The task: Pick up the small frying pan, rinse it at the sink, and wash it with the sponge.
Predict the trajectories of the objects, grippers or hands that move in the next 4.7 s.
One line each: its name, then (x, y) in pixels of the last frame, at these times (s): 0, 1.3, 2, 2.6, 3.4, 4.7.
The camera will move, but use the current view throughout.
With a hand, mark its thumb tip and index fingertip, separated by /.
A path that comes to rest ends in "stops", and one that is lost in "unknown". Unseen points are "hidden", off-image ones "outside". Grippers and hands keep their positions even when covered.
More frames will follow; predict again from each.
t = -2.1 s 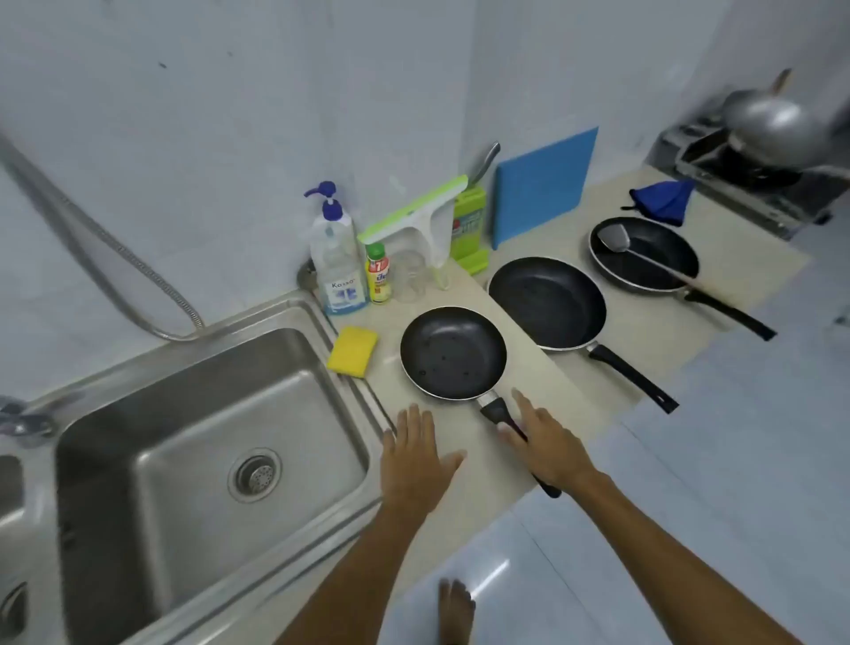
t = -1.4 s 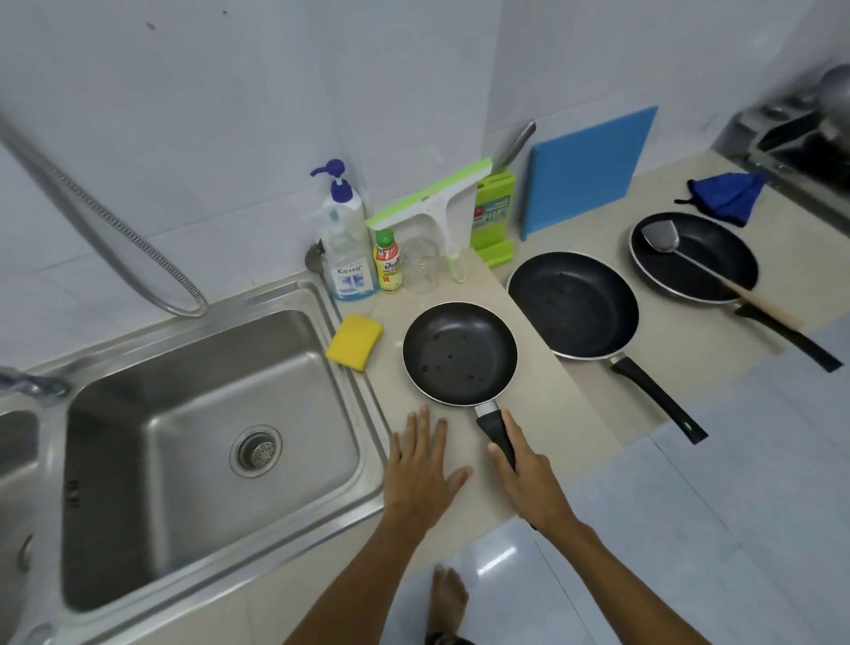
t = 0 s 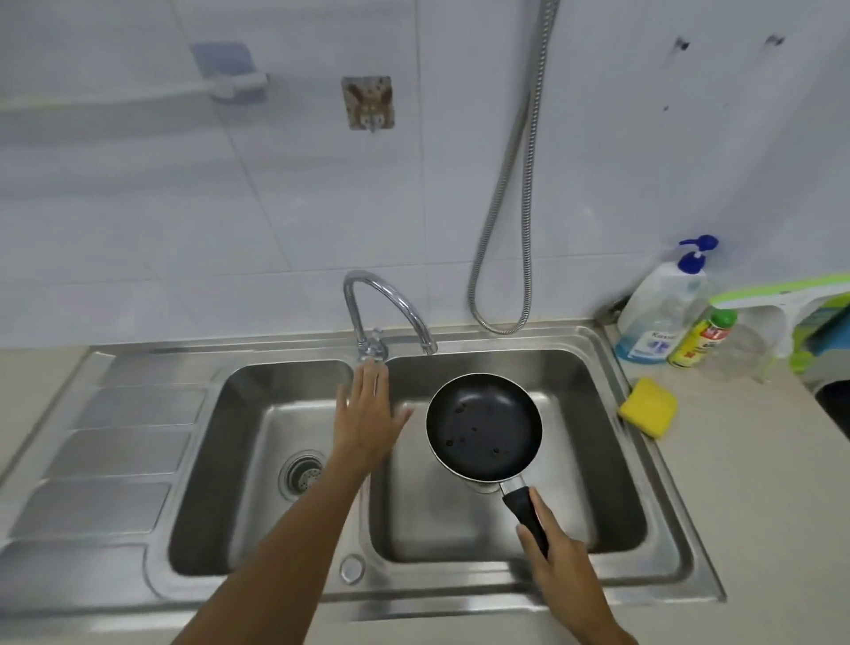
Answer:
small black frying pan: (483, 427) (460, 412) (466, 418) (465, 427) (463, 422) (489, 409)
yellow sponge: (648, 407) (648, 407) (648, 407) (648, 407) (648, 407) (568, 372)
left hand: (411, 405)/(378, 368) (393, 391)/(374, 350) (399, 375)/(385, 332) (413, 358)/(394, 322) (507, 484)/(515, 520) (496, 470)/(487, 502)
right hand: (519, 529)/(532, 483) (486, 501)/(497, 464) (490, 505)/(504, 469) (492, 512)/(504, 483) (496, 515)/(495, 516) (565, 393)/(569, 360)

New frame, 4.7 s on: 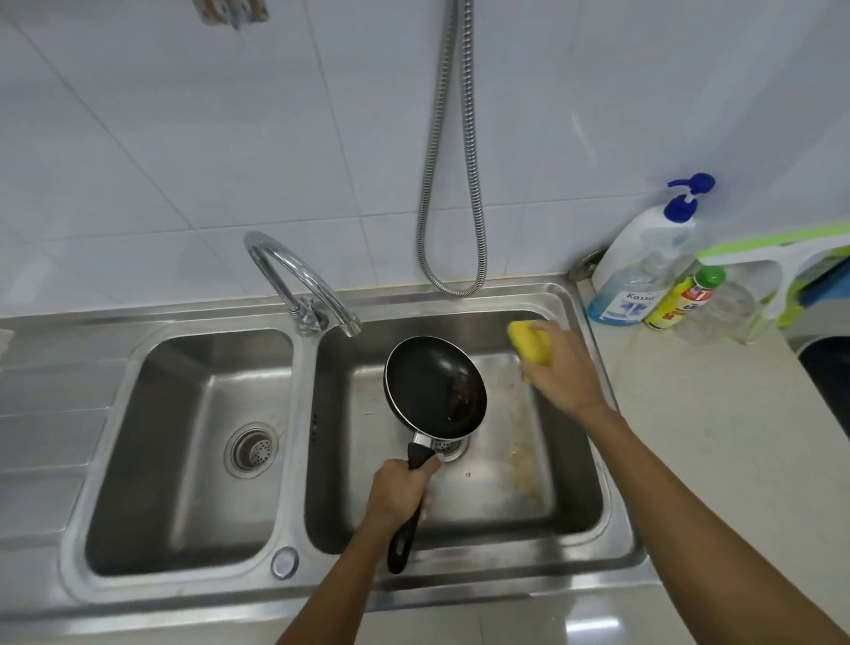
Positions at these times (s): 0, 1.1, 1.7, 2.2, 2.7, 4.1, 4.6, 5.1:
small black frying pan: (436, 388) (422, 380) (428, 390) (424, 391) (420, 395) (391, 383) (420, 394) (429, 411)
yellow sponge: (529, 343) (392, 368) (419, 360) (384, 374) (438, 373) (451, 371) (467, 377) (489, 383)
left hand: (442, 456)/(430, 492) (413, 466)/(408, 495) (418, 474)/(411, 506) (417, 479)/(413, 508) (413, 481)/(408, 507) (398, 460)/(380, 498) (425, 443)/(413, 470) (430, 471)/(421, 496)
right hand: (522, 369)/(530, 329) (407, 387)/(390, 371) (435, 375)/(422, 359) (388, 392)/(385, 378) (448, 381)/(445, 359) (461, 389)/(452, 368) (464, 375)/(467, 363) (491, 378)/(491, 366)

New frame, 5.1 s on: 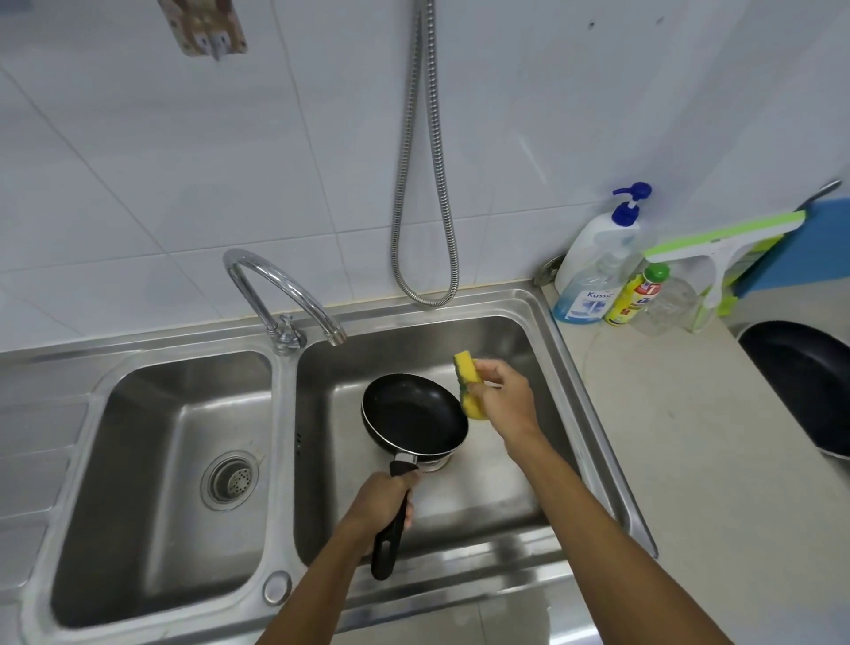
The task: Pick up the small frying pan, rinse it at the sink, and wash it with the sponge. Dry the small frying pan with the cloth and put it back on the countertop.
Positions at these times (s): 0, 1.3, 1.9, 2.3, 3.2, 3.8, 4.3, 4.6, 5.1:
small black frying pan: (414, 416) (430, 414) (411, 403) (420, 400) (441, 401) (527, 387) (783, 468) (799, 455) outside
yellow sponge: (469, 384) (653, 456) (645, 453) stops
left hand: (420, 475)/(413, 500) (436, 475)/(435, 499) (409, 474)/(404, 496) (418, 490)/(402, 482) (454, 487)/(456, 512) (559, 499)/(564, 522) (812, 595)/(834, 630) (837, 574)/outside outside
right hand: (471, 379)/(470, 367) (590, 454)/(601, 428) (489, 451)/(496, 422) (507, 463)/(517, 431) (486, 484)/(493, 452) (595, 483)/(598, 443) outside outside outside

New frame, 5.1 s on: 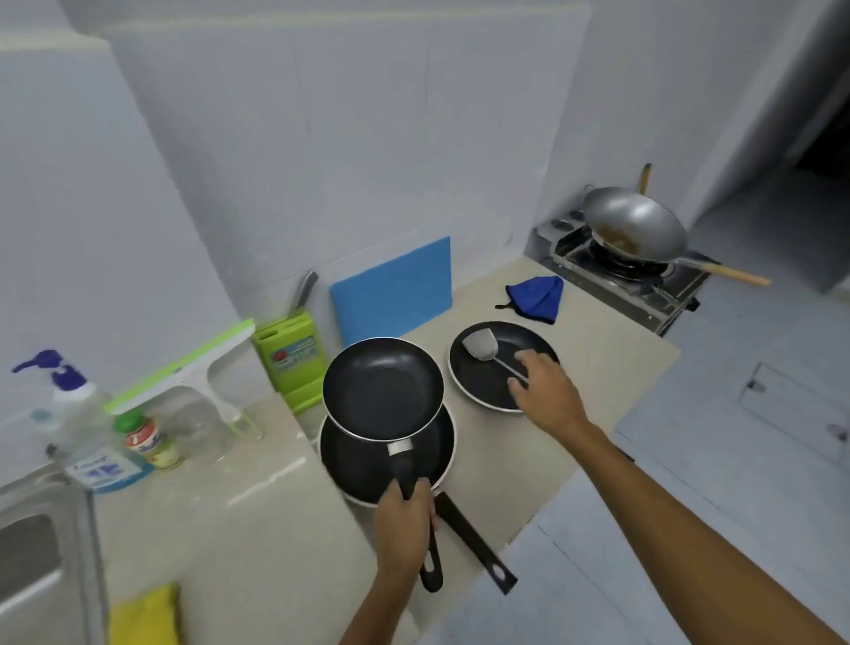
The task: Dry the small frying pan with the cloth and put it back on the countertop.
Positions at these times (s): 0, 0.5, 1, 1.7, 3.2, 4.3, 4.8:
small black frying pan: (382, 388) (462, 321) (476, 298) (444, 304) outside outside outside
blue cloth: (534, 298) (534, 298) (537, 298) (510, 283) outside outside outside
left hand: (423, 486)/(427, 508) (495, 389)/(500, 392) (514, 351)/(520, 354) (491, 369)/(498, 375) outside outside outside
right hand: (512, 382)/(519, 360) (537, 303)/(547, 294) (526, 302)/(536, 292) (527, 267)/(529, 267) outside outside outside

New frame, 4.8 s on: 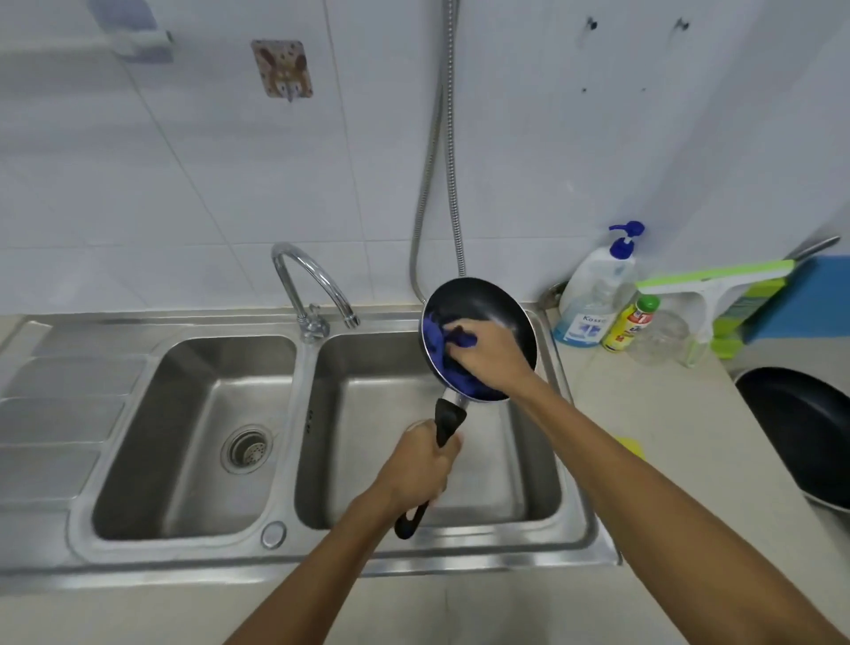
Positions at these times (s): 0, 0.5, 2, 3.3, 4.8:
small black frying pan: (478, 339) (494, 370) (456, 384) (482, 359) (489, 350)
blue cloth: (452, 351) (488, 400) (438, 364) (485, 317) (458, 335)
left hand: (458, 435)/(451, 450) (465, 448)/(451, 464) (400, 470)/(394, 463) (412, 423)/(407, 416) (473, 452)/(459, 473)
right hand: (447, 347)/(441, 338) (481, 393)/(483, 398) (411, 358)/(422, 340) (484, 290)/(477, 283) (456, 315)/(461, 303)

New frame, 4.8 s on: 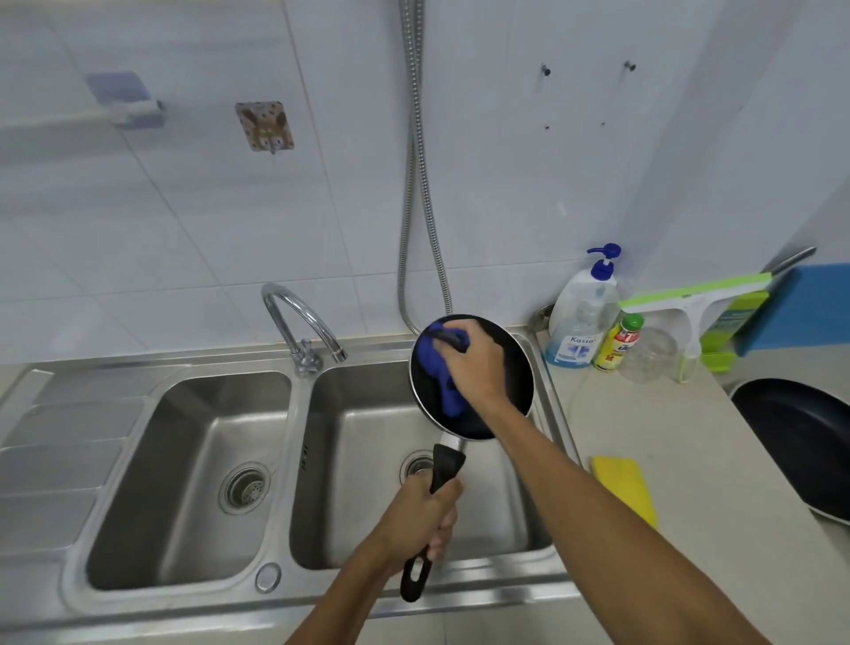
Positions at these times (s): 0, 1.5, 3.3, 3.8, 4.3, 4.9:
small black frying pan: (471, 378) (623, 387) (691, 423) (692, 432) (692, 432) (700, 433)
blue cloth: (442, 364) (758, 618) (714, 588) (691, 576) (668, 564) (672, 574)
left hand: (461, 482)/(446, 504) (721, 499)/(707, 523) (795, 510)/(785, 545) (803, 534)/(789, 564) (777, 523)/(738, 545) outside
right hand: (440, 345)/(444, 333) (724, 575)/(692, 552) (683, 633)/(664, 589) unknown

